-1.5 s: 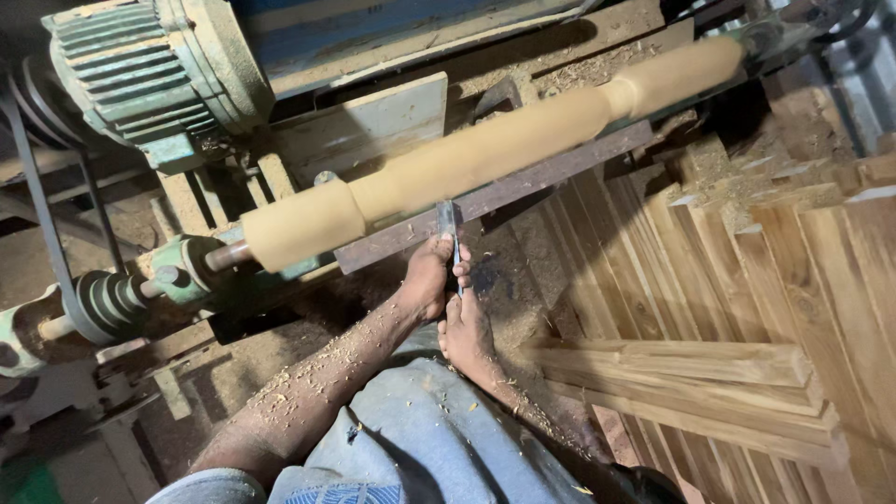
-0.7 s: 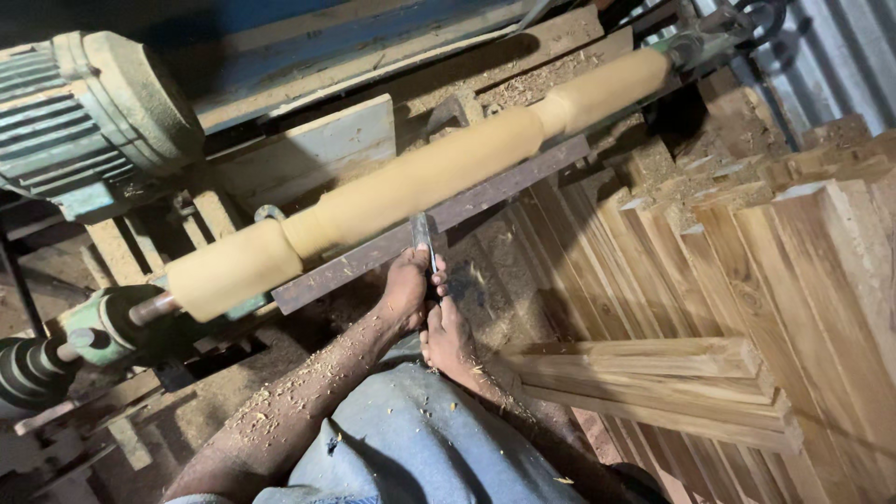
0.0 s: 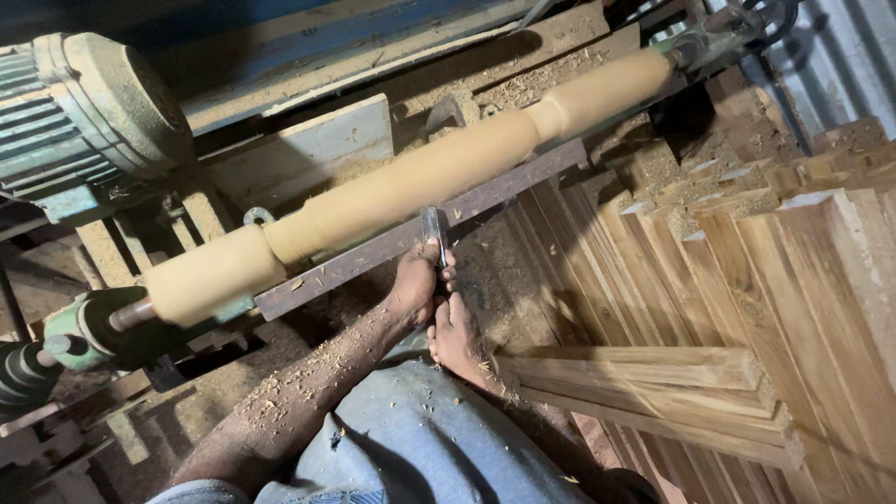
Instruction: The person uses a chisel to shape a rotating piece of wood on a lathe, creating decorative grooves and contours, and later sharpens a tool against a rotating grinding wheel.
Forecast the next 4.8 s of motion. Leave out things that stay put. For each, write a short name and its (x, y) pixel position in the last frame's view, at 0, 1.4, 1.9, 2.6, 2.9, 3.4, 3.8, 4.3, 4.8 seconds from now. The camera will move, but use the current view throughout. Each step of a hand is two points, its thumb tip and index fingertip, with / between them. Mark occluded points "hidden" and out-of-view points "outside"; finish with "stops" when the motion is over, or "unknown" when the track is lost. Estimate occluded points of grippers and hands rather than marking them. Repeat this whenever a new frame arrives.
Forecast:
flat steel chisel: (442, 249) (483, 220) (497, 216) (529, 201) (538, 196) (546, 192) (531, 198) (499, 217) (457, 239)
left hand: (431, 239)/(444, 255) (476, 213)/(491, 231) (494, 204)/(510, 221) (522, 194)/(537, 208) (529, 186)/(546, 204) (539, 179)/(555, 196) (525, 187)/(542, 204) (492, 207)/(505, 220) (450, 227)/(459, 238)
right hand: (439, 304)/(437, 309) (484, 277)/(483, 279) (502, 277)/(495, 279) (536, 251)/(524, 247) (545, 244)/(534, 247) (557, 238)/(557, 240) (543, 250)/(543, 250) (513, 267)/(509, 257) (467, 287)/(464, 282)

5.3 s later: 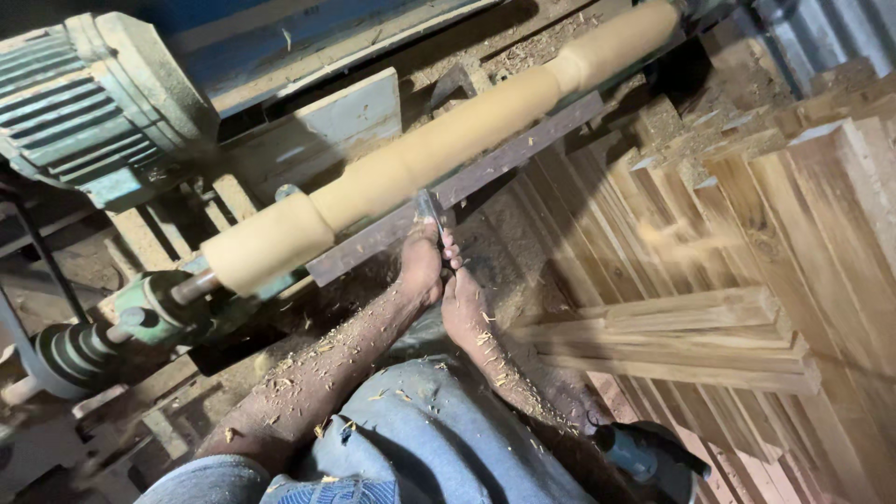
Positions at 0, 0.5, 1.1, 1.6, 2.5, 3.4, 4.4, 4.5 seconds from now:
flat steel chisel: (437, 231) (407, 246) (388, 256) (405, 242) (446, 220) (485, 204) (510, 187) (515, 183)
left hand: (429, 218)/(442, 230) (397, 234)/(410, 248) (381, 246)/(392, 256) (399, 230)/(414, 248) (440, 214)/(453, 232) (481, 194)/(494, 208) (508, 176)/(521, 191) (511, 171)/(525, 187)
right hand: (451, 276)/(449, 266) (423, 294)/(423, 284) (400, 303)/(400, 290) (417, 304)/(423, 292) (448, 299)/(452, 274) (482, 290)/(491, 261) (512, 273)/(520, 245) (515, 262)/(525, 234)

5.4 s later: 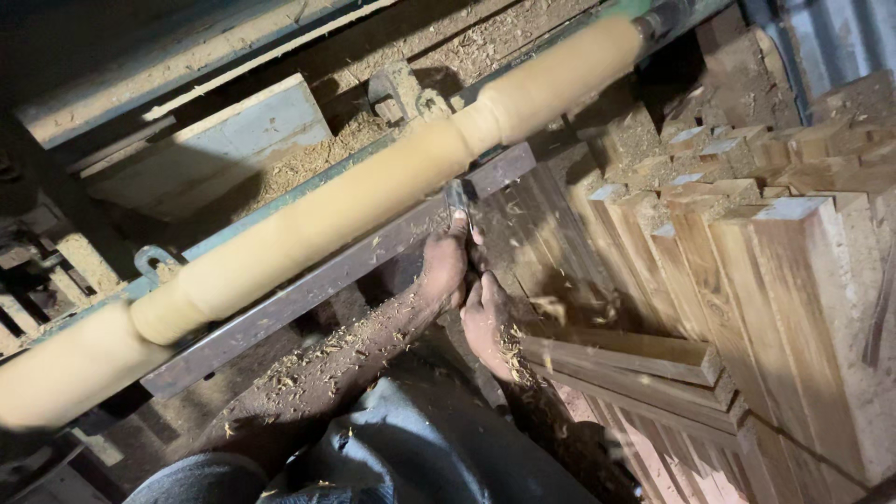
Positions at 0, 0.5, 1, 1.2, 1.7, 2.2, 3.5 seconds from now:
flat steel chisel: (466, 221) (480, 214) (469, 220) (460, 227) (429, 251) (392, 274) (311, 319)
left hand: (458, 216)/(474, 240) (473, 208)/(485, 232) (461, 212)/(477, 235) (450, 221)/(467, 244) (418, 243)/(434, 263) (380, 265)/(394, 283) (295, 309)/(313, 327)
right hand: (470, 298)/(477, 275) (490, 274)/(491, 269) (483, 277)/(483, 281) (473, 282)/(474, 286) (442, 304)/(443, 302) (404, 329)/(411, 309) (329, 367)/(336, 351)

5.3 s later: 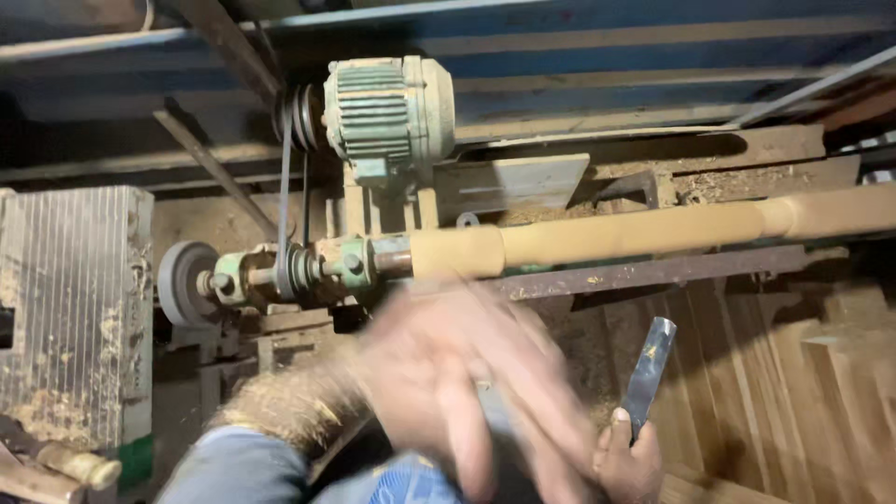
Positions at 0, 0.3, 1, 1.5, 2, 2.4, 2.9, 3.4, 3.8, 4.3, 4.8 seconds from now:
flat steel chisel: (644, 384) (641, 397) (641, 394) (653, 427) (622, 354) (627, 337) (548, 339) (554, 327) (568, 325) (590, 322) (611, 319)
left hand: (516, 188)/(531, 161) (629, 363)/(660, 353) outside outside outside (492, 435)/(490, 433) (541, 321)/(561, 332) (548, 314)/(560, 327) (566, 314)/(574, 330) (587, 319)/(595, 330) (603, 313)/(611, 328)
right hand: (619, 412)/(617, 429) (620, 421)/(621, 437) (670, 460)/(669, 478) (653, 465)/(656, 486) (622, 396)/(620, 403) (611, 380)/(615, 383) (536, 375)/(541, 369) (541, 375)/(552, 352) (556, 373)/(567, 352) (573, 379)/(585, 359) (600, 370)/(610, 348)

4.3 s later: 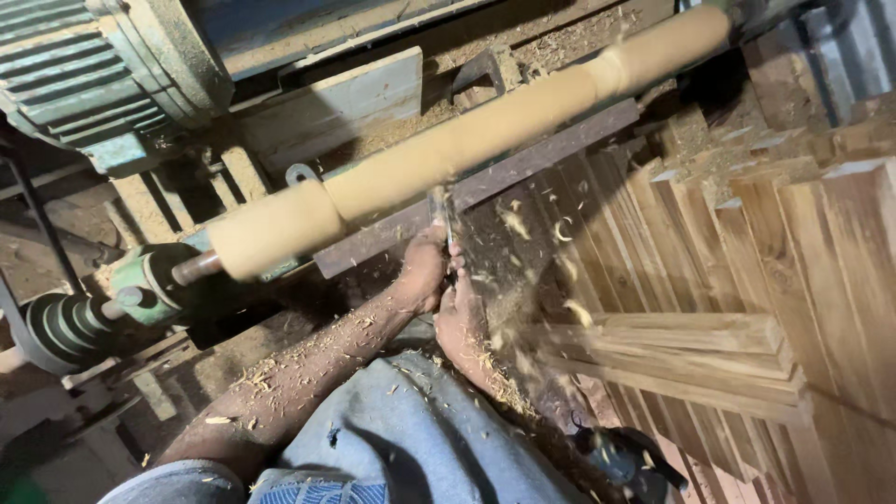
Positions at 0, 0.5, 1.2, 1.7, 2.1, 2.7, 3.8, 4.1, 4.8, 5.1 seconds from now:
flat steel chisel: (448, 228) (468, 217) (495, 203) (508, 196) (528, 185) (538, 177) (572, 165) (574, 165) (592, 157) (591, 157)
left hand: (443, 227)/(454, 237) (458, 214)/(471, 226) (489, 198)/(500, 215) (503, 187)/(515, 203) (519, 178)/(531, 195) (534, 173)/(545, 188) (561, 174)/(572, 181) (562, 170)/(571, 180) (586, 150)/(597, 165) (589, 158)/(599, 161)
right hand: (450, 293)/(457, 267) (471, 276)/(475, 248) (496, 268)/(499, 250) (500, 268)/(514, 242) (538, 239)/(542, 218) (532, 243)/(536, 240) (576, 224)/(570, 221) (576, 221)/(573, 212) (597, 211)/(596, 208) (597, 211)/(595, 208)

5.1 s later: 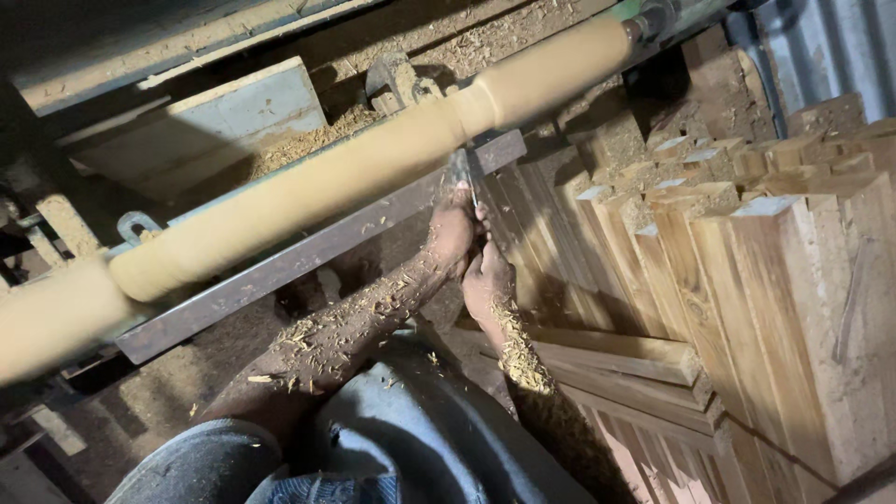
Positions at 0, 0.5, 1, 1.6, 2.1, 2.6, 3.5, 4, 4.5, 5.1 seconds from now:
flat steel chisel: (470, 195) (456, 205) (433, 217) (403, 232) (362, 250) (321, 263) (251, 305) (278, 285) (288, 279) (322, 261)
left hand: (467, 196)/(475, 200) (444, 196)/(459, 214) (423, 209)/(439, 223) (390, 222)/(406, 239) (357, 245)/(369, 254) (311, 259)/(328, 270) (237, 303)/(253, 314) (258, 290)/(270, 304) (277, 284)/(281, 304) (298, 265)/(313, 291)
right hand: (480, 254)/(480, 249) (463, 262)/(466, 247) (441, 277)/(446, 260) (412, 291)/(416, 269) (371, 307)/(373, 288) (347, 321)/(352, 293) (282, 361)/(287, 334) (304, 337)/(313, 317) (312, 334)/(314, 329) (346, 318)/(353, 306)

